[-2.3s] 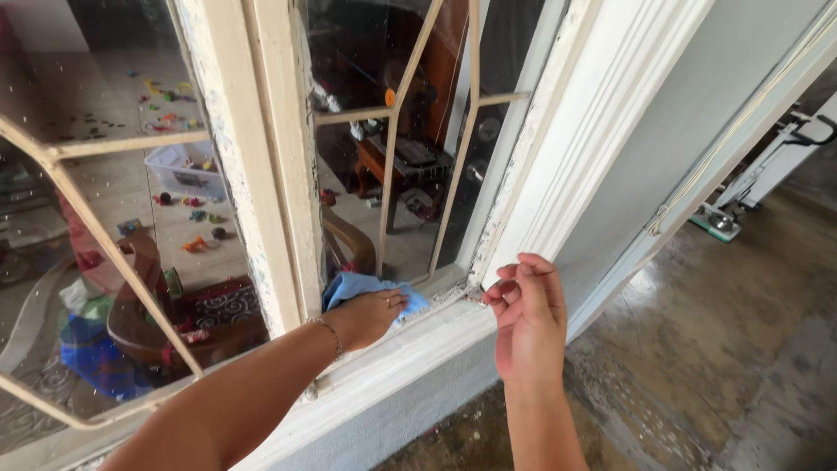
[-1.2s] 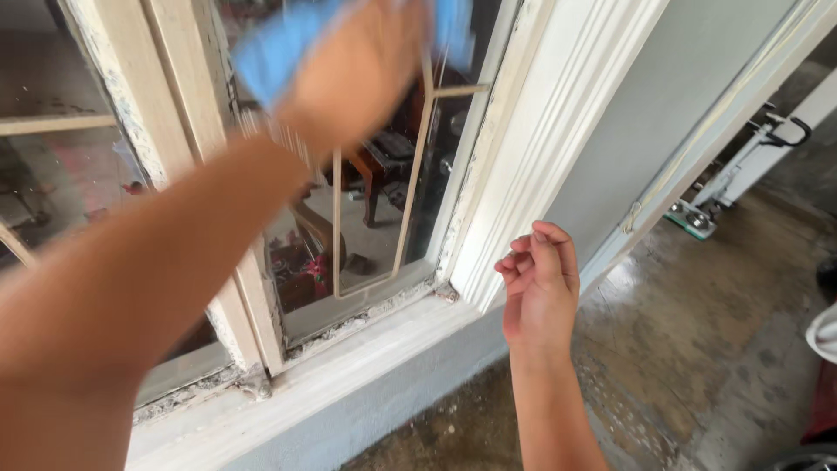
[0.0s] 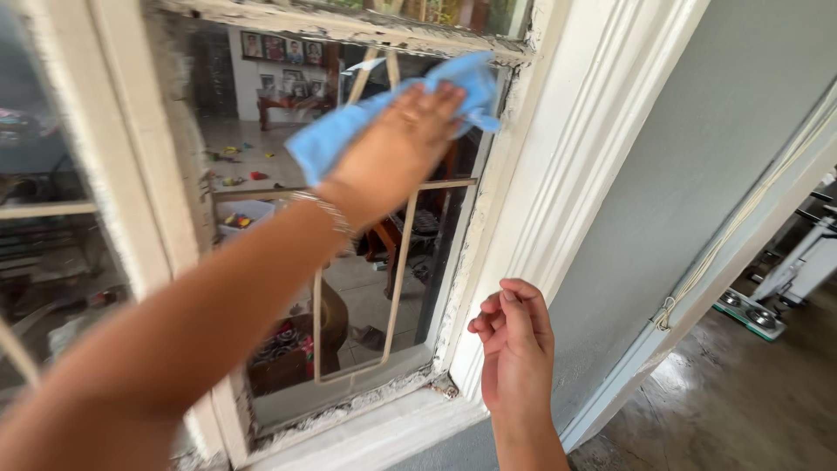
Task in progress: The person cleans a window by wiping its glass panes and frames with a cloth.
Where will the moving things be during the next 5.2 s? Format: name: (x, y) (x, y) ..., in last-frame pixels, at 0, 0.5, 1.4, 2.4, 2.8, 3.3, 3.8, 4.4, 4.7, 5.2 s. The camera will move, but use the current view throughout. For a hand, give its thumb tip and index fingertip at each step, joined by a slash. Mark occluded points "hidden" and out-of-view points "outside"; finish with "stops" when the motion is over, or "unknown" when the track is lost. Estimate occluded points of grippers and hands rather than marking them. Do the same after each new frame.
blue cloth: (386, 120) (367, 334) hidden hidden hidden outside hidden hidden outside hidden
left hand: (423, 144)/(461, 108) (405, 352)/(419, 331) unknown
right hand: (509, 294)/(503, 287) (506, 323)/(500, 315) unknown

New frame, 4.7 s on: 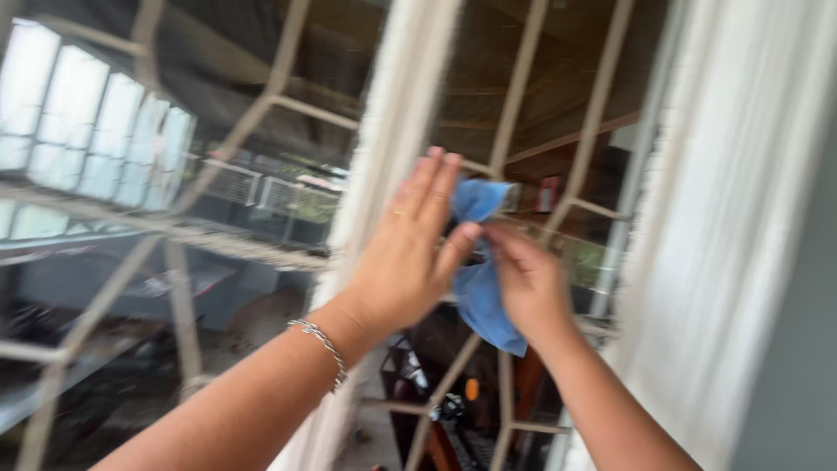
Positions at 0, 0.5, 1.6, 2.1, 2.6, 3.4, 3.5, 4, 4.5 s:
blue cloth: (481, 268) (364, 314) outside outside outside hidden hidden outside outside
white-framed glass window sash: (177, 233) (177, 233) outside outside outside outside outside outside outside
left hand: (473, 229)/(445, 154) (367, 315)/(336, 223) outside outside outside unknown
right hand: (491, 246)/(479, 225) (376, 286)/(382, 258) outside outside outside unknown

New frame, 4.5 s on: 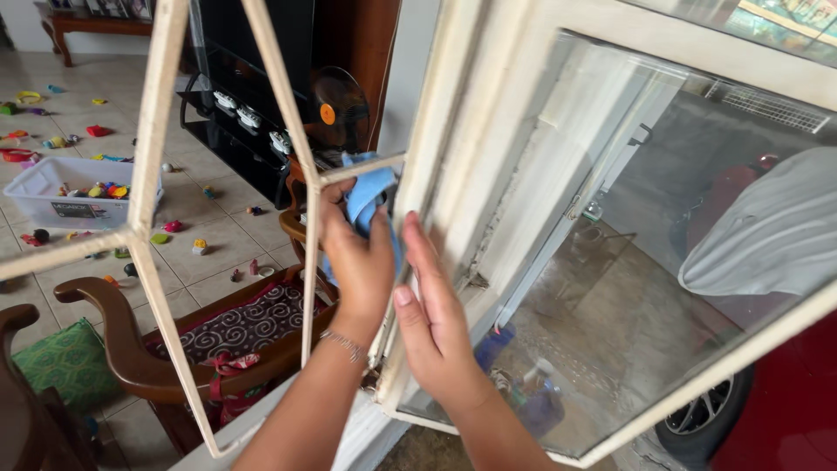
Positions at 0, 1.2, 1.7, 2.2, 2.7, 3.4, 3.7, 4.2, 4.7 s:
blue cloth: (369, 209) hidden hidden hidden (353, 266) (627, 426) outside outside outside
left hand: (379, 210)/(353, 185) (417, 186)/(430, 192) (421, 197)/(428, 199) (414, 267)/(422, 267) (346, 264)/(347, 258) (636, 438)/(634, 409) outside outside (836, 396)/outside
right hand: (407, 285)/(412, 231) (412, 283)/(395, 251) (421, 278)/(402, 256) (426, 291)/(408, 275) (455, 298)/(437, 287) (631, 455)/(629, 418) outside outside outside

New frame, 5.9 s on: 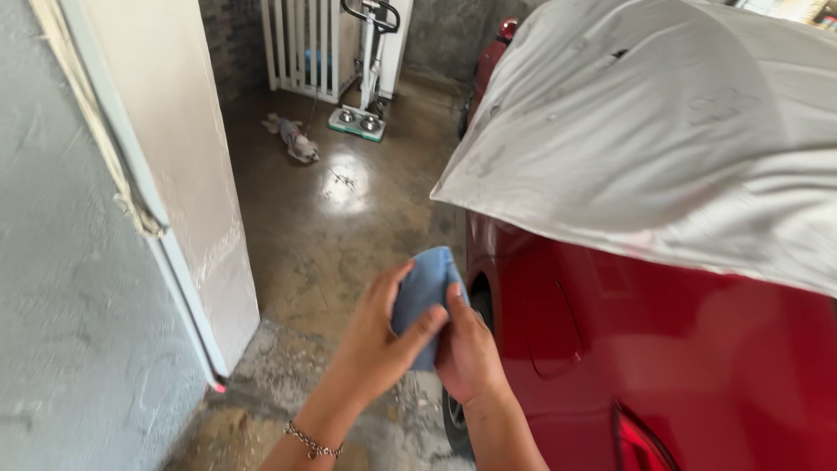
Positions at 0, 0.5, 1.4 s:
blue cloth: (425, 298) (403, 228) (307, 107)
left hand: (434, 312)/(405, 264) (376, 198)/(386, 201) (295, 90)/(285, 89)
right hand: (459, 287)/(425, 280) (432, 184)/(417, 194) (313, 89)/(292, 94)

